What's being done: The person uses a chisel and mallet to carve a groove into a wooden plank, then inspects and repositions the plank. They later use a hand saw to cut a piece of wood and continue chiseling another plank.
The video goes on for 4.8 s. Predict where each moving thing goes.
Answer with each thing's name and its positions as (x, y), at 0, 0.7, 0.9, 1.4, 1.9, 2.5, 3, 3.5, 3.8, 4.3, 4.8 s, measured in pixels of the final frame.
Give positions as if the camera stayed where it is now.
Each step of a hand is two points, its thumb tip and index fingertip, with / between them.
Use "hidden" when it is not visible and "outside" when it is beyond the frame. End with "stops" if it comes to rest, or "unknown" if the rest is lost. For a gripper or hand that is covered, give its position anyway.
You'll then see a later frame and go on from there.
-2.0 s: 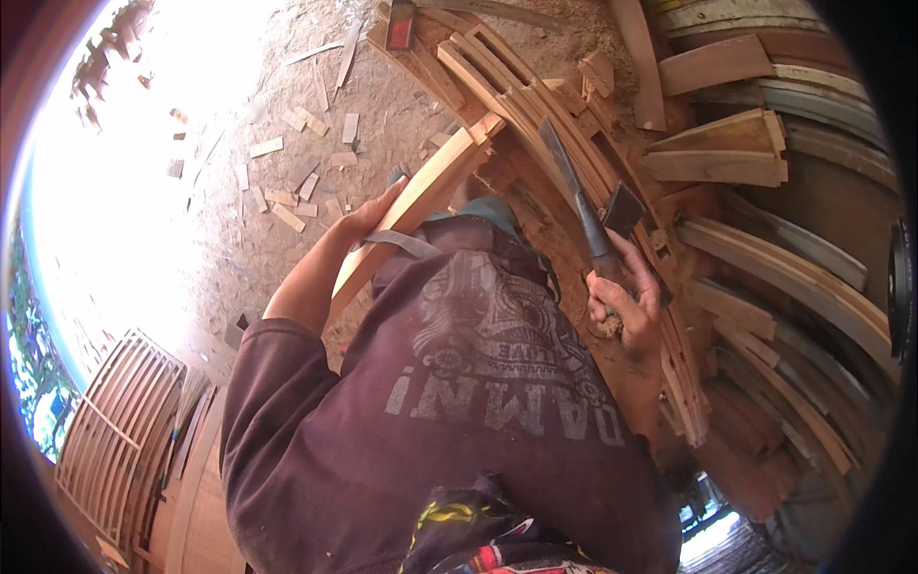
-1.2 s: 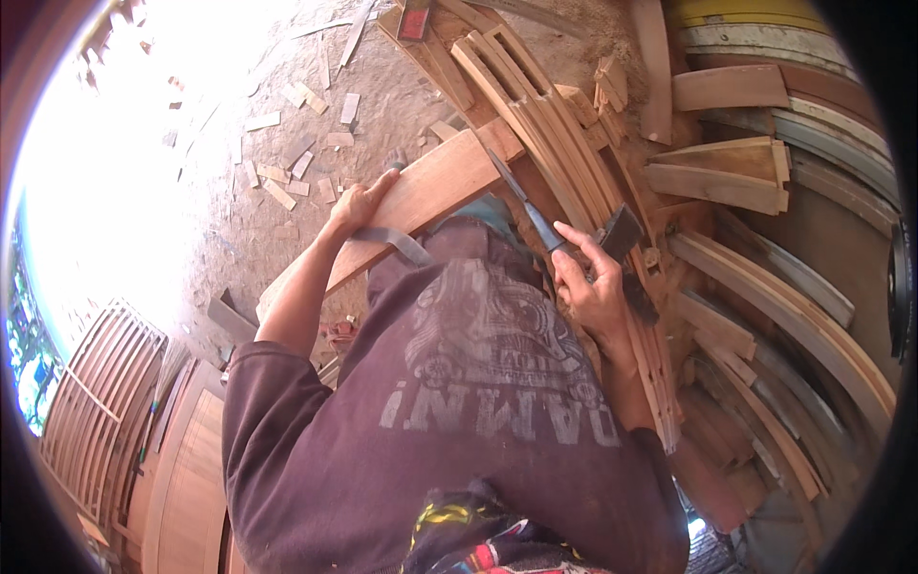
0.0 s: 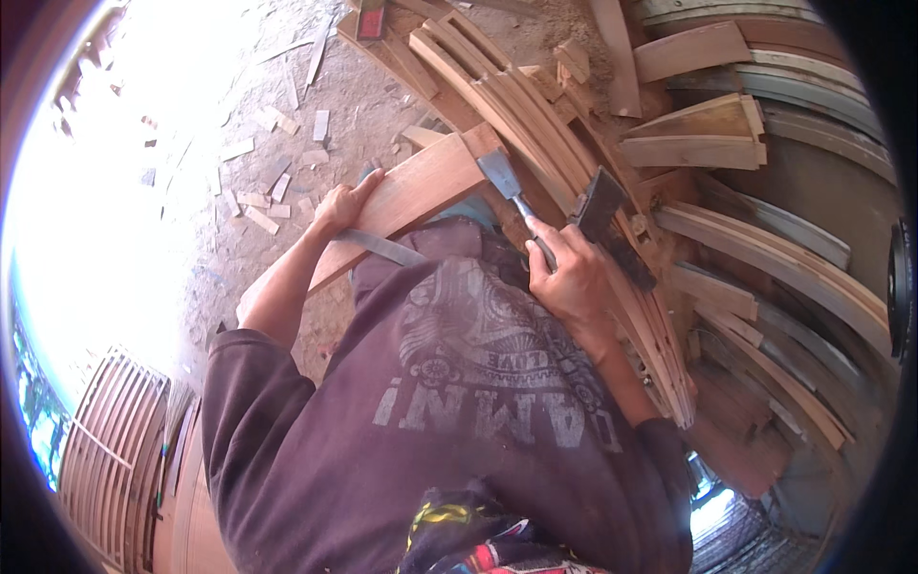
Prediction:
wide flat chisel: (522, 208) (499, 182) (540, 214) (536, 238) (481, 179) (547, 208) (499, 198) (492, 200) (512, 204) (483, 164) (598, 167)
left hand: (380, 173)/(361, 207) (379, 170)/(356, 201) (379, 173)/(360, 205) (375, 173)/(358, 206) (374, 169)/(354, 201) (376, 172)/(358, 206) (375, 173)/(356, 207) (375, 172)/(357, 206) (365, 174)/(348, 209) (361, 178)/(342, 206) (367, 200)/(349, 195)
right hand: (539, 255)/(538, 226) (502, 219)/(502, 186) (555, 239)/(552, 216) (565, 265)/(548, 244) (492, 190)/(485, 174) (565, 247)/(563, 206) (515, 228)/(514, 202) (510, 221)/(500, 208) (534, 214)/(517, 202) (508, 183)/(492, 166) (573, 218)/(575, 180)

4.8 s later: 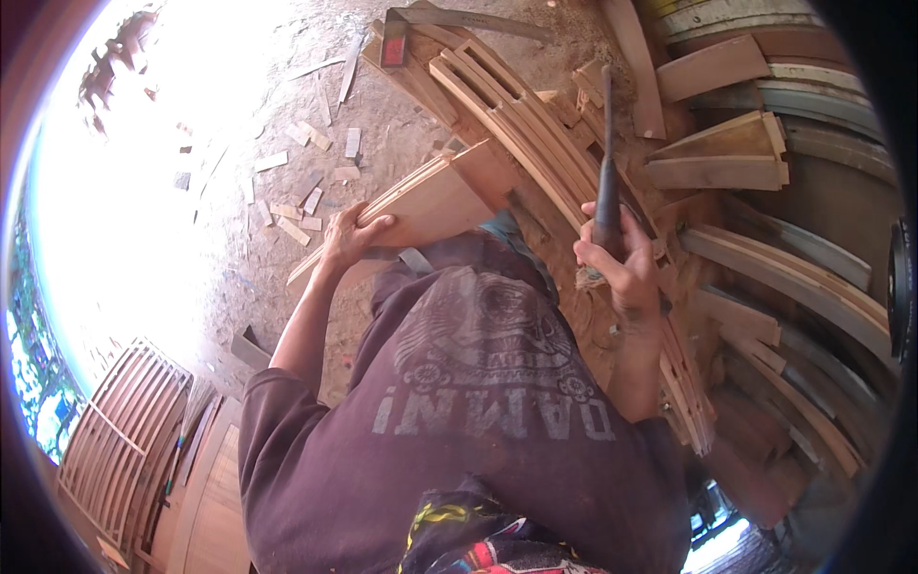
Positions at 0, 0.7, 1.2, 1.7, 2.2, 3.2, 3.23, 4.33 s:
wooden plank with tenon ends: (402, 218) (370, 221) (363, 223) (362, 234) (358, 232) (321, 106) (321, 105) (341, 76)
wide flat chisel: (608, 194) (633, 191) (633, 197) (628, 193) (647, 202) (620, 201) (620, 200) hidden
left hand: (392, 220)/(376, 214) (350, 196)/(371, 212) (338, 205)/(363, 215) (341, 209)/(364, 228) (330, 219)/(357, 227) (313, 109)/(289, 123) (313, 109)/(290, 122) (334, 73)/(320, 78)
right hand: (582, 244)/(587, 206) (641, 209)/(635, 206) (636, 201)/(635, 212) (638, 203)/(632, 205) (663, 221)/(652, 207) (627, 210)/(639, 208) (625, 209)/(637, 206) (614, 187)/(635, 182)

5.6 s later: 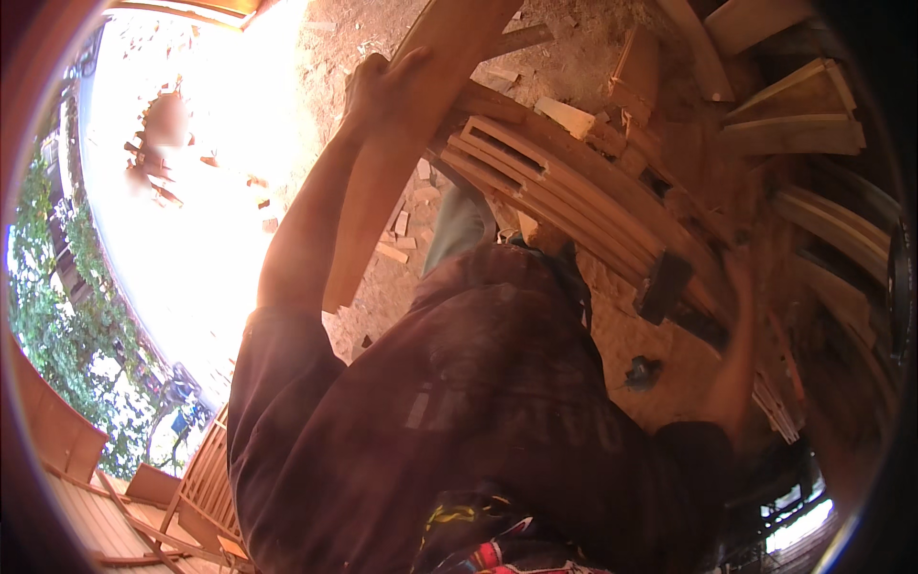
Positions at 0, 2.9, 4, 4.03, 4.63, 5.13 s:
black block-headed mallet: (666, 291) (666, 291) (666, 291) (666, 291) (666, 269) (663, 299)
left hand: (422, 58)/(395, 76) (383, 139)/(371, 141) (593, 272)/(621, 247) (592, 270)/(619, 245) (593, 266)/(621, 245) (599, 261)/(627, 248)
right hand: (723, 250)/(734, 245) (641, 339)/(644, 319) (642, 326)/(644, 312) (639, 325)/(642, 310) (672, 319)/(694, 311) (681, 335)/(684, 334)

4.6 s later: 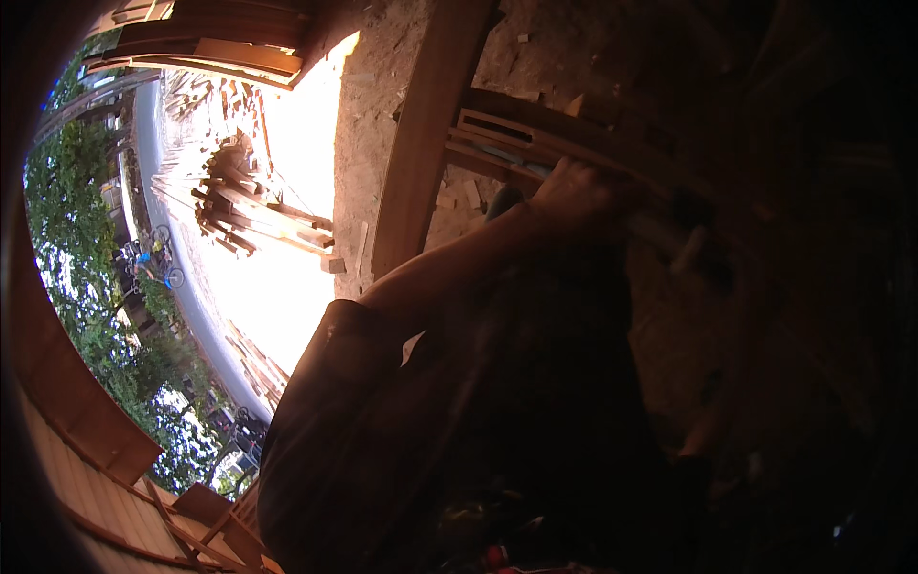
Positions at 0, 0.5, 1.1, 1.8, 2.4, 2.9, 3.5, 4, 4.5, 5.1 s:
black block-headed mallet: (696, 215) (700, 246) (702, 285) (762, 325) (774, 335) (763, 353) hidden hidden hidden hidden
narrow chisel with mushroomed wooden handle: (600, 207) (601, 204) (582, 195) (590, 202) (586, 200) (584, 197) (527, 166) (645, 204) (635, 181) (609, 188)
left hand: (618, 223)/(639, 193) (620, 214)/(642, 191) (600, 211)/(616, 181) (594, 208)/(613, 187) (613, 219)/(636, 192) (611, 211)/(627, 185) (564, 194)/(586, 171) (643, 224)/(678, 202) (655, 195)/(673, 173) (634, 200)/(658, 173)
right hand: (717, 270)/(738, 256) (729, 284)/(734, 284) (651, 290)/(661, 287) (716, 289)/(714, 300) (730, 296)/(729, 306) (747, 301)/(749, 310) (631, 279)/(653, 281) (712, 286)/(745, 268) (751, 283)/(758, 286) (702, 275)/(721, 270)

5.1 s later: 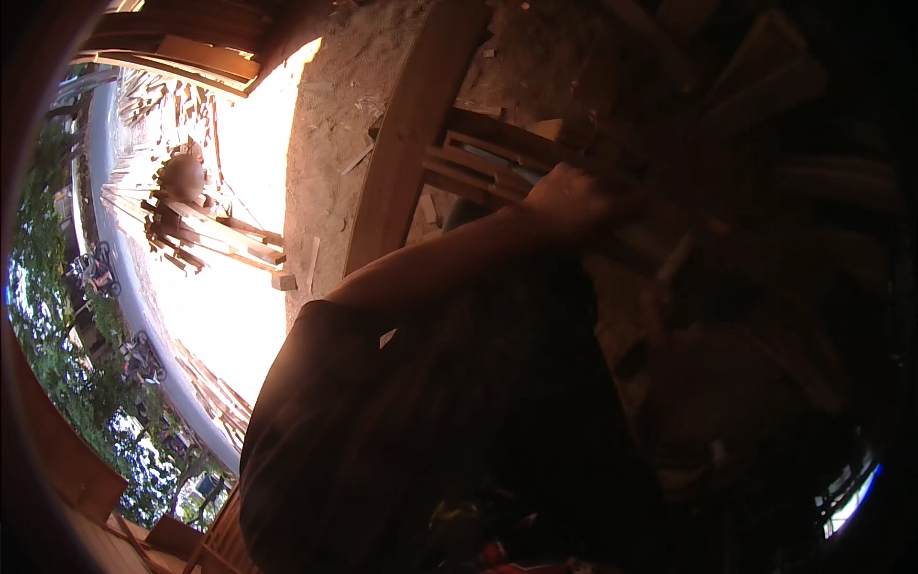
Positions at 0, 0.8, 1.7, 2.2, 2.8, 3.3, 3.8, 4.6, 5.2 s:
black block-headed mallet: hidden (709, 258) (717, 252) outside (623, 28) (703, 215) (694, 203) (815, 231) (515, 7)
narrow chisel with mushroomed wooden handle: (588, 212) (369, 101) (447, 94) (433, 73) (389, 98) (388, 113) (318, 110) (430, 85) (452, 91)
left hand: (611, 224)/(636, 200) (412, 78)/(412, 95) (500, 99)/(490, 71) (492, 77)/(483, 57) (451, 109)/(449, 91) (388, 86)/(390, 68) (376, 79)/(376, 110) (479, 88)/(463, 71) (498, 73)/(485, 79)
right hand: (671, 289)/(688, 283) (643, 254)/(657, 274) (661, 233)/(675, 249) (593, 111)/(626, 92) (603, 138)/(618, 111) (655, 238)/(674, 237) (645, 229)/(661, 228) unknown

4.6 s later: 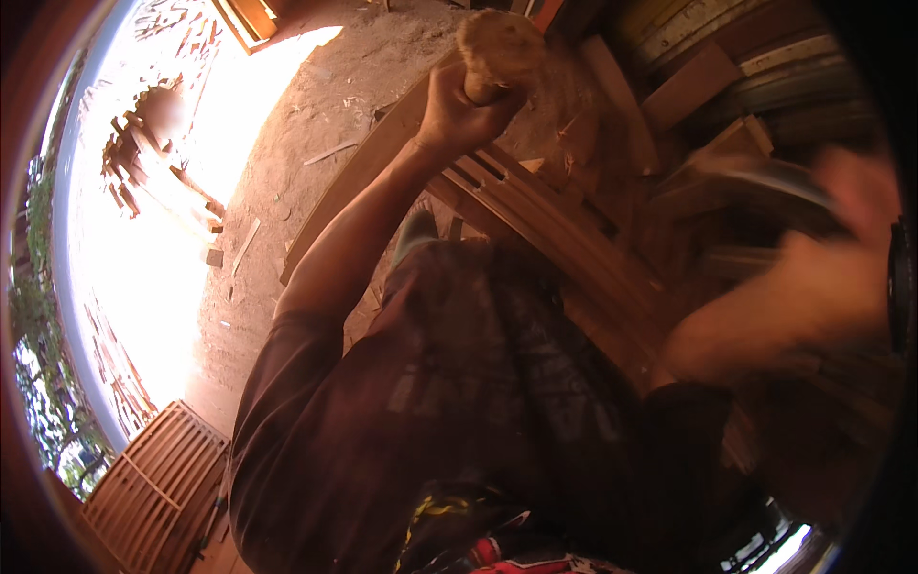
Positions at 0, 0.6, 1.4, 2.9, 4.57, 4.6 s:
black block-headed mallet: (767, 201) (594, 43) (615, 212) hidden hidden hidden
narrow chisel with mushroomed wooden handle: (488, 75) (500, 87) (463, 44) (618, 240) (575, 193) (572, 194)
left hand: (525, 92)/(517, 75) (544, 87)/(528, 89) (511, 56)/(497, 69) (618, 253)/(638, 231) (614, 233)/(619, 200) (611, 225)/(616, 192)

